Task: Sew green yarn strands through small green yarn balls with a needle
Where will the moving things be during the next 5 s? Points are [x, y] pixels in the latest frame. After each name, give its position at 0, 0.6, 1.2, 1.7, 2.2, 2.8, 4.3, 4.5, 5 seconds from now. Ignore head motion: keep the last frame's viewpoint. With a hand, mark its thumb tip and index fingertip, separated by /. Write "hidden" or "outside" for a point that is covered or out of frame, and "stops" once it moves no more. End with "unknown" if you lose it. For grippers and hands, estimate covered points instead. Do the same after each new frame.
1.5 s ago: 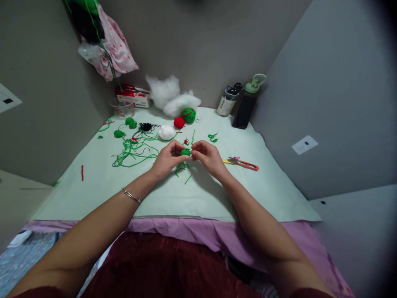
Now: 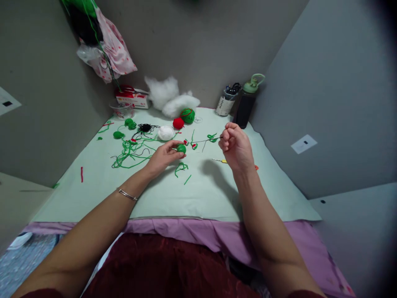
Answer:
small green yarn ball: [182, 149] [178, 144] [179, 144] [182, 145] [180, 146] [187, 158] [190, 162] stops
sewing needle: [225, 131] [203, 147] [186, 150] [185, 151] [186, 153] [207, 139] [189, 154] [193, 150] [206, 137]
dark yarn strand: [203, 141] [196, 160] [189, 168] [188, 167] [186, 166] [197, 154] [190, 156] [189, 157] [196, 151]
left hand: [184, 154]/[184, 144] [182, 149]/[178, 140] [182, 149]/[179, 141] [183, 148]/[181, 145] [185, 151]/[181, 143] [190, 163]/[191, 156] [191, 166]/[194, 162] stops
right hand: [227, 128]/[227, 128] [207, 149]/[206, 151] [186, 155]/[187, 157] [185, 153]/[185, 155] [187, 151]/[191, 152] [205, 137]/[207, 141] [191, 156]/[188, 158] [190, 158]/[188, 160] [211, 135]/[206, 132]

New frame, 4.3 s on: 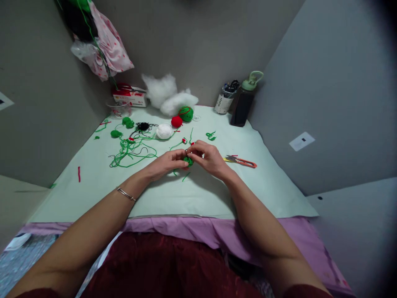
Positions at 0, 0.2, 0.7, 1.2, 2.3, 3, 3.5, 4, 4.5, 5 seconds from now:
small green yarn ball: [189, 161] [188, 162] [188, 162] [189, 167] [181, 163] [184, 151] [182, 148] stops
sewing needle: [187, 152] [192, 148] [205, 135] [226, 123] [206, 133] [189, 149] stops
dark yarn strand: [188, 154] [188, 156] [195, 150] [206, 147] [194, 154] [186, 162] [184, 159] [186, 161] [186, 158] [187, 156]
left hand: [189, 164]/[192, 161] [191, 164]/[194, 161] [191, 167]/[194, 162] [194, 173]/[195, 168] [189, 154]/[188, 160] [185, 151]/[186, 147] [185, 153]/[178, 145] [187, 155]/[180, 148] [185, 153]/[180, 146] [184, 151]/[177, 145]
right hand: [189, 155]/[187, 156] [188, 156]/[187, 158] [209, 133]/[205, 130] [229, 122]/[227, 120] [204, 136]/[202, 140] [188, 152]/[187, 153] [187, 152]/[187, 152] [190, 155]/[189, 156] [188, 149]/[188, 150] [187, 150]/[190, 152]

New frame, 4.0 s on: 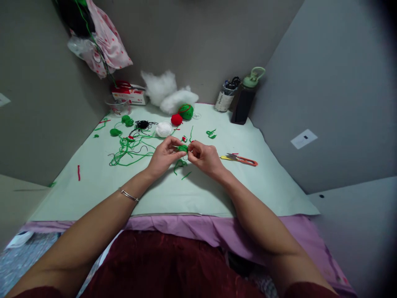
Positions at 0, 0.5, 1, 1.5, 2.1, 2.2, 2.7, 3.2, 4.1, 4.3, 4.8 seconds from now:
sewing needle: [189, 150] [189, 148] [188, 148] [187, 149] [188, 147] [189, 143] [190, 144] [191, 142] [187, 145] stops
left hand: [187, 154]/[180, 146] [185, 151]/[180, 144] [184, 149]/[177, 143] [185, 150]/[181, 144] [184, 147]/[180, 143] [183, 146]/[179, 142] [185, 148]/[180, 144] [183, 148]/[180, 141] stops
right hand: [190, 154]/[189, 154] [188, 148]/[188, 148] [187, 148]/[190, 150] [187, 150]/[188, 150] [188, 147]/[188, 150] [189, 145]/[189, 148] [191, 146]/[191, 150] [193, 139]/[192, 143] [191, 146]/[188, 147] stops

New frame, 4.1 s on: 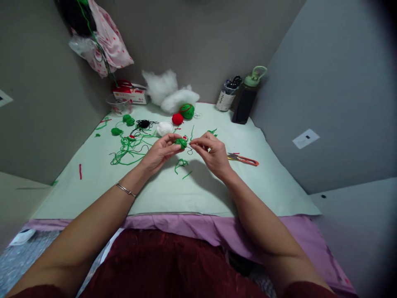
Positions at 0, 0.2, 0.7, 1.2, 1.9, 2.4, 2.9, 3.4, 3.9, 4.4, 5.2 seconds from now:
small green yarn ball: [181, 143] [180, 143] [179, 143] [180, 144] [179, 143] [181, 145] [183, 146] [188, 156] [187, 158] [186, 151] [182, 147]
sewing needle: [189, 144] [188, 145] [187, 147] [187, 147] [187, 147] [187, 148] [187, 150] [202, 137] [233, 122] [220, 126] [191, 144]
dark yarn strand: [190, 152] [190, 153] [189, 153] [190, 154] [188, 153] [185, 155] [184, 157] [196, 150] [209, 148] [205, 148] [189, 153]
left hand: [182, 146]/[181, 139] [182, 146]/[181, 138] [181, 145]/[180, 138] [183, 147]/[180, 139] [183, 146]/[179, 139] [184, 147]/[181, 140] [186, 151]/[183, 144] [191, 159]/[191, 153] [189, 160]/[191, 155] [187, 156]/[188, 145] [185, 153]/[184, 143]
right hand: [192, 145]/[189, 146] [192, 146]/[188, 148] [192, 147]/[189, 149] [191, 148]/[188, 151] [191, 148]/[188, 150] [188, 148]/[188, 150] [187, 150]/[188, 149] [199, 136]/[200, 140] [233, 117]/[239, 127] [221, 128]/[220, 127] [195, 145]/[192, 148]

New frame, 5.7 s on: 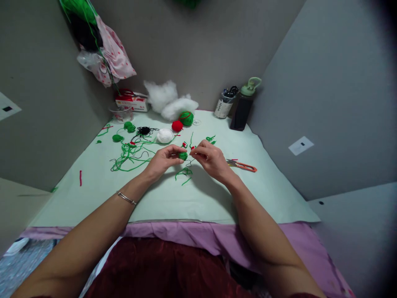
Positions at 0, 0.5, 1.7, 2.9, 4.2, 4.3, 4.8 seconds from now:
small green yarn ball: [183, 156] [186, 158] [182, 157] [186, 161] [180, 164] [180, 164] [180, 161]
sewing needle: [189, 154] [191, 155] hidden [201, 141] [192, 149] [191, 149] [194, 144]
dark yarn strand: [189, 163] [189, 166] hidden [194, 157] [191, 163] [192, 163] [191, 155]
left hand: [186, 161]/[186, 152] [186, 162]/[189, 154] [188, 160]/[184, 155] [190, 162]/[191, 157] [191, 160]/[190, 161] [191, 161]/[189, 163] [185, 151]/[190, 157]
right hand: [193, 154]/[189, 157] [193, 156]/[191, 157] [188, 157]/[185, 159] [200, 141]/[201, 145] [193, 150]/[192, 150] [192, 151]/[192, 151] [196, 145]/[196, 147]

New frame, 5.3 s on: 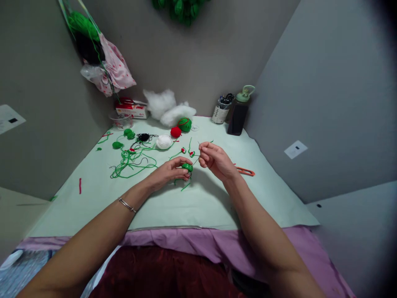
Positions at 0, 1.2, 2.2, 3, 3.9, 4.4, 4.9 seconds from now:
small green yarn ball: [187, 168] [176, 155] [180, 157] [181, 158] [182, 160] stops
sewing needle: [199, 146] [207, 182] [188, 159] stops
dark yarn strand: [195, 161] [194, 168] [188, 155] [189, 156] [188, 157] hidden hidden
left hand: [190, 171]/[191, 165] [180, 157]/[179, 152] [182, 161]/[182, 154] [182, 161]/[183, 154] [184, 163]/[185, 156] [185, 165]/[183, 158] [186, 166]/[183, 158]
right hand: [201, 148]/[201, 150] [212, 187]/[210, 187] [192, 161]/[191, 163] [193, 160]/[192, 164] [191, 161]/[190, 164] [191, 162]/[190, 165] [189, 162]/[193, 163]

